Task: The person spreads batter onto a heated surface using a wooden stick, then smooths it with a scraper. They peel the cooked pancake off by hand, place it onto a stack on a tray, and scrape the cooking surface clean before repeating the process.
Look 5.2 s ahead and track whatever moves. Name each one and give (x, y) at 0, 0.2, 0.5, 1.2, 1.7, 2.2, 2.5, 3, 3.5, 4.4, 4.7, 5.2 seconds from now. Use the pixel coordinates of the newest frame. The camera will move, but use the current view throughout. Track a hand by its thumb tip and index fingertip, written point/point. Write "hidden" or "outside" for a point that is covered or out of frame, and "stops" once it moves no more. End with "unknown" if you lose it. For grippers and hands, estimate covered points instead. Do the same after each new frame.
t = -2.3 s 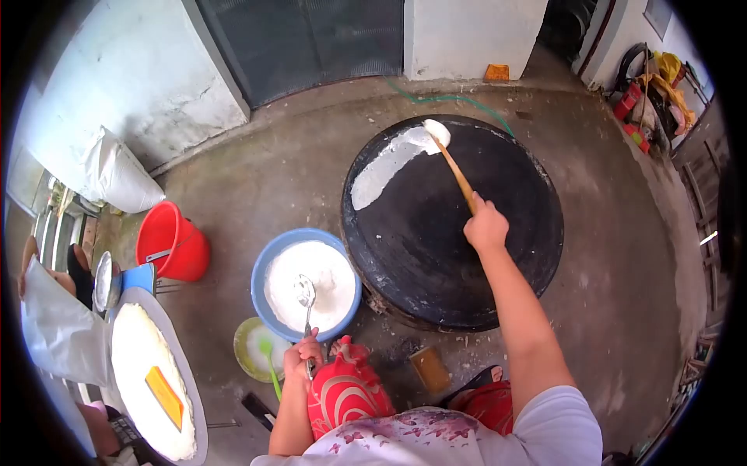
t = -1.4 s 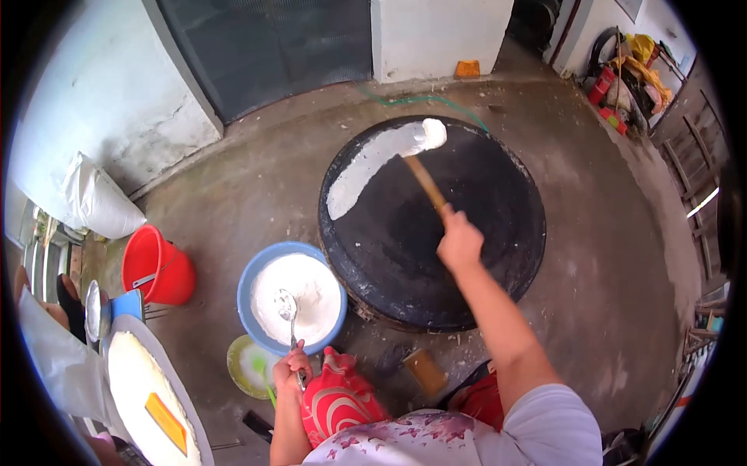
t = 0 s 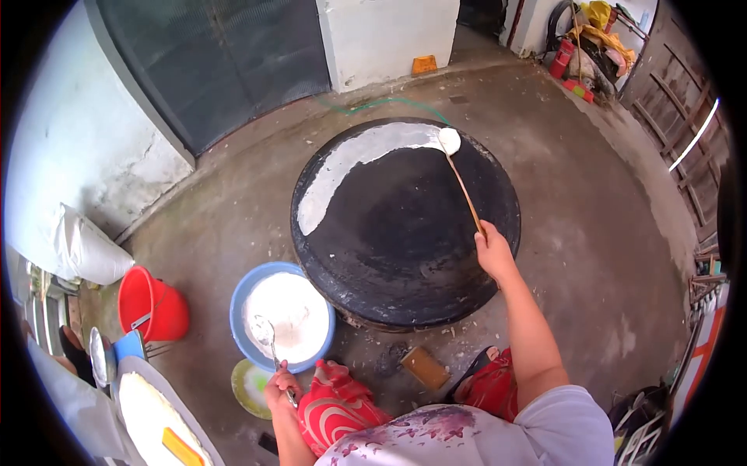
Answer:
long wooden spreading stick: (467, 198) (482, 169) (478, 176) (474, 185) (418, 200) (418, 210) (400, 226) (433, 214) (384, 259) (344, 298) (324, 288) (340, 319)
metal ladle: (274, 353) (264, 359) (256, 358) (270, 358) (269, 357) (270, 360) (269, 361) (269, 362) (264, 367) (257, 375) (254, 378) (251, 381)
left hand: (278, 370)/(282, 362) (266, 373)/(270, 364) (260, 380)/(266, 367) (273, 376)/(281, 364) stops
right hand: (479, 236)/(485, 219) (499, 211)/(498, 196) (493, 202)/(486, 193) (490, 214)/(488, 206) (439, 219)/(435, 211) (452, 231)/(448, 222) (430, 241)/(422, 232) (458, 243)/(454, 234) (420, 275)/(414, 266) (364, 339)/(365, 311) (328, 325)/(334, 293) (337, 355)/(351, 323)

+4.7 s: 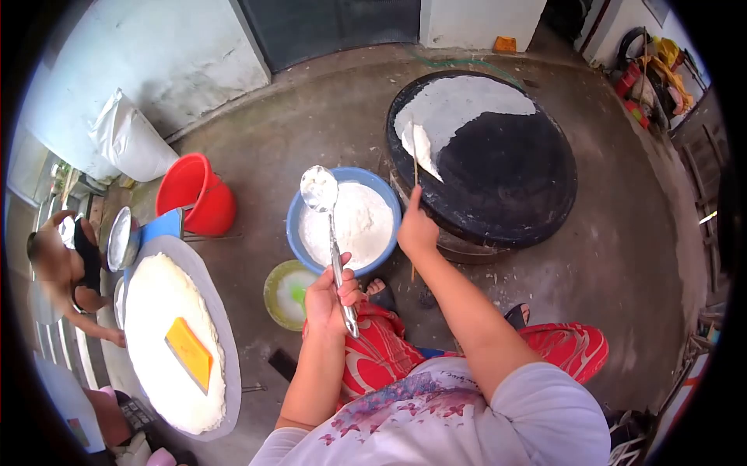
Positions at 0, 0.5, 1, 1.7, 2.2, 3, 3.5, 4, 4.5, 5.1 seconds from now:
long wooden spreading stick: (417, 183) (430, 211) (418, 222) (462, 241) (488, 242) (524, 253) (565, 233) (580, 203) (576, 168) (579, 167)
metal ladle: (334, 248) (329, 251) (332, 252) (335, 252) (345, 249) (367, 241) (380, 231) (392, 223) (392, 217) (396, 212)
right hand: (409, 221)/(424, 190) (416, 249)/(439, 218) (411, 261)/(432, 228) (453, 281)/(475, 250) (486, 286)/(495, 253) (530, 282)/(532, 261) (567, 267)/(571, 245) (589, 230)/(588, 212) (586, 192)/(583, 176) (593, 186)/(587, 171)

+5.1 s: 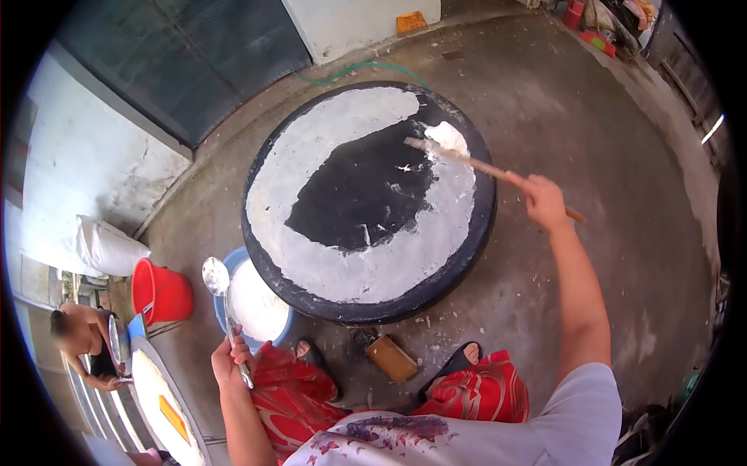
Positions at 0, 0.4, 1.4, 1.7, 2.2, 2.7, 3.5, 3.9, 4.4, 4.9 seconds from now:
long wooden spreading stick: (490, 170) (476, 157) (446, 160) (461, 170) (368, 196) (369, 203) (360, 251) (325, 261) (380, 227) (376, 240)
metal ladle: (229, 320) (231, 318) (224, 328) (218, 335) (216, 338) stops
left hand: (228, 335)/(237, 327) (228, 333)/(237, 326) (222, 345)/(233, 336) (218, 351)/(228, 343) stops
right hand: (523, 191)/(504, 173) (514, 177)/(496, 158) (460, 177)/(456, 168) (469, 205)/(467, 193) (394, 212)/(390, 203) (390, 231)/(389, 220) (389, 266)/(380, 251) (361, 299)/(349, 280) (403, 277)/(396, 251) (403, 279)/(400, 256)

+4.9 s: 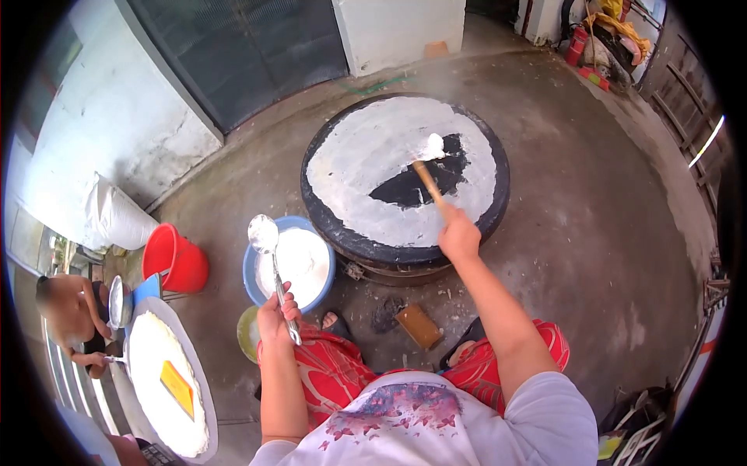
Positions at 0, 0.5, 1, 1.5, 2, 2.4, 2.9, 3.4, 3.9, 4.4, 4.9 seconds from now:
long wooden spreading stick: (434, 192) (464, 179) (485, 178) (455, 189) (457, 194) (455, 220) (438, 217) (458, 217) (484, 217) (502, 213) (463, 238)
right hand: (453, 223)/(451, 206) (472, 213)/(472, 201) (497, 192)/(492, 185) (485, 208)/(481, 201) (471, 218)/(466, 209) (472, 229)/(465, 219) (453, 255)/(449, 236) (467, 246)/(466, 227) (490, 237)/(491, 227) (507, 236)/(501, 231) (481, 255)/(477, 249)

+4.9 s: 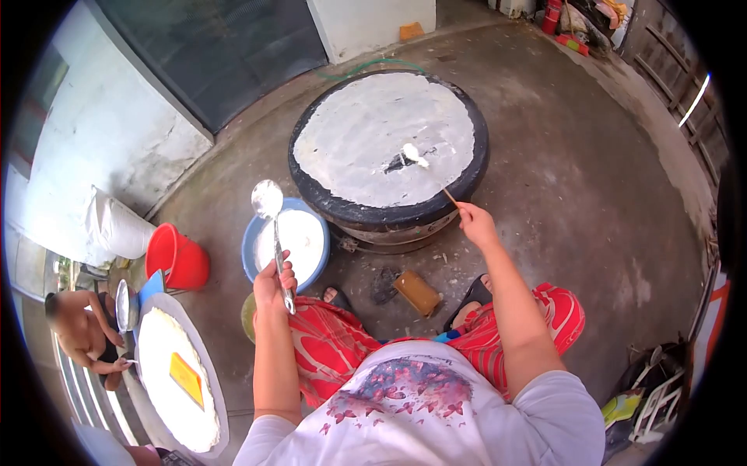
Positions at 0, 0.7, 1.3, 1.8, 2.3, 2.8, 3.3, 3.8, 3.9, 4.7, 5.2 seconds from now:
long wooden spreading stick: (447, 193) (432, 208) (392, 223) (341, 270) (446, 210) (453, 204) (444, 209) (318, 225) (306, 238) (270, 306) (269, 301)
metal ladle: (278, 246) (340, 232) (351, 222) (256, 210) (251, 285) (275, 286) (281, 285) (296, 283) stops
green plastic spatula: hidden hidden hidden hidden (276, 339) (276, 339) (276, 339) (276, 339) (276, 339) (273, 335) (265, 325)
left hand: (273, 260)/(286, 253) (335, 249)/(345, 254) (352, 232)/(361, 233) (243, 233)/(264, 218) (246, 293)/(256, 290) (270, 291)/(273, 295) (276, 291)/(280, 293) (291, 306)/(297, 303) (291, 319)/(287, 314) (283, 348)/(288, 349) (281, 345)/(285, 345)
right hand: (466, 208)/(462, 203) (443, 236)/(440, 228) (408, 243)/(402, 234) (365, 275)/(361, 268) (450, 242)/(456, 219) (458, 223)/(458, 208) (452, 227)/(451, 214) (351, 276)/(346, 237) (350, 281)/(339, 251) (285, 297)/(282, 294) (284, 294)/(279, 296)

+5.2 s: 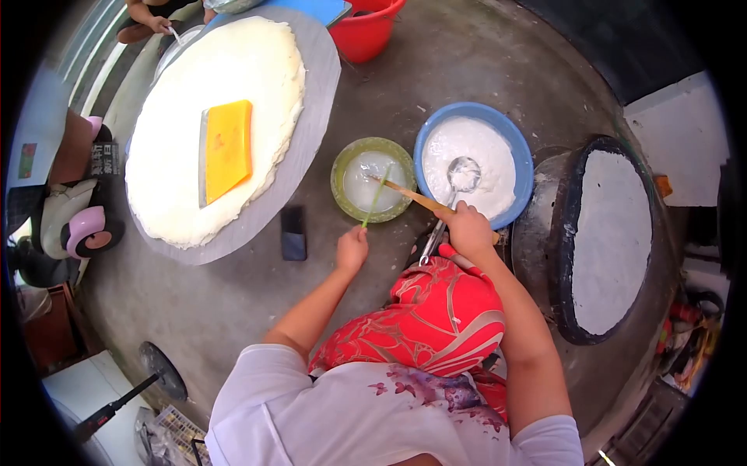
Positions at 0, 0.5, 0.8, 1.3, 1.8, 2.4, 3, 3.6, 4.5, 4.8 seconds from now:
long wooden spreading stick: (427, 203) (426, 203) (417, 206) (415, 218) (418, 211) (470, 234) (522, 241) (613, 307) (619, 305) (616, 299)
green plastic spatula: (377, 196) (365, 199) (387, 214) (364, 196) (376, 198) (377, 202) (389, 218) stops
left hand: (364, 229)/(363, 230) (350, 228)/(345, 224) (364, 245)/(362, 242) (351, 225)/(347, 222) (364, 236)/(368, 240) (364, 231)/(362, 228) (358, 242)/(352, 228) (421, 312)/(428, 276) unknown
right hand: (452, 226)/(442, 215) (461, 234)/(453, 216) (446, 225)/(438, 213) (452, 237)/(449, 228) (442, 226)/(437, 235) (487, 275)/(491, 267) (533, 285)/(536, 265) (598, 334)/(602, 322) (606, 327)/(610, 318) (603, 325)/(605, 316)

